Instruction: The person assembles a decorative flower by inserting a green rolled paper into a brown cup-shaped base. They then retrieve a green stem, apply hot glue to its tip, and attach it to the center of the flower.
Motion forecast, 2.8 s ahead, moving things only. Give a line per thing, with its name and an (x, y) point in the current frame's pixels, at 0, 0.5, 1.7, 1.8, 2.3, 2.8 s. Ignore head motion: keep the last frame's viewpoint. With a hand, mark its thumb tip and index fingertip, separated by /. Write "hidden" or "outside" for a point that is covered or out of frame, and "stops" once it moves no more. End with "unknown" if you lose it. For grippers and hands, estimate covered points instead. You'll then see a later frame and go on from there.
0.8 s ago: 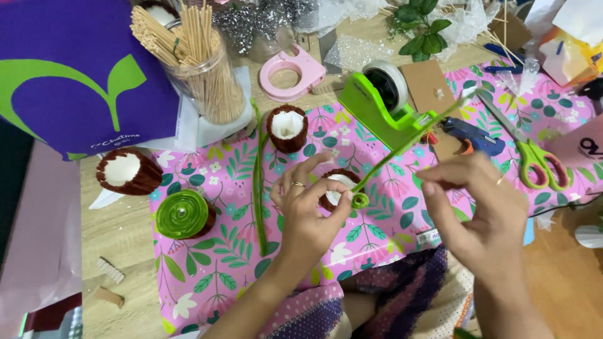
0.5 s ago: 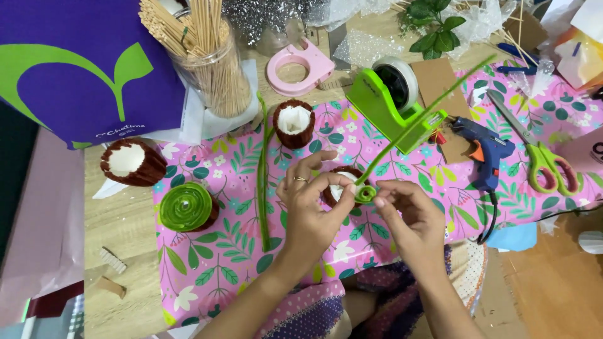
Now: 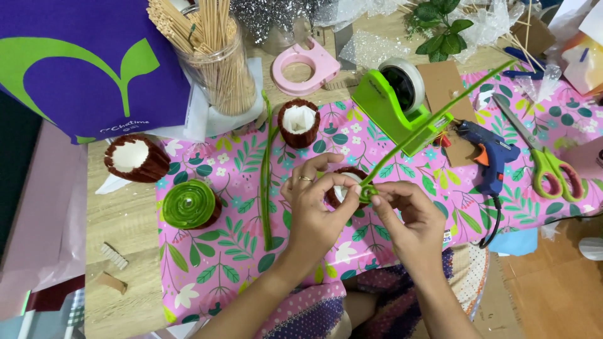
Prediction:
green pipe cleaner with coiled end: (416, 131) (415, 129) (393, 132) (395, 130) (392, 132) (404, 126)
left hand: (357, 192)/(354, 191) (361, 194)/(357, 192) (366, 203)/(362, 199) (366, 203)/(362, 201) (368, 206)/(363, 204) (372, 201)/(370, 206)
right hand: (372, 198)/(375, 185) (375, 197)/(374, 190) (379, 202)/(374, 198) (378, 204)/(372, 200) (377, 206)/(371, 201) (494, 167)/(487, 168)

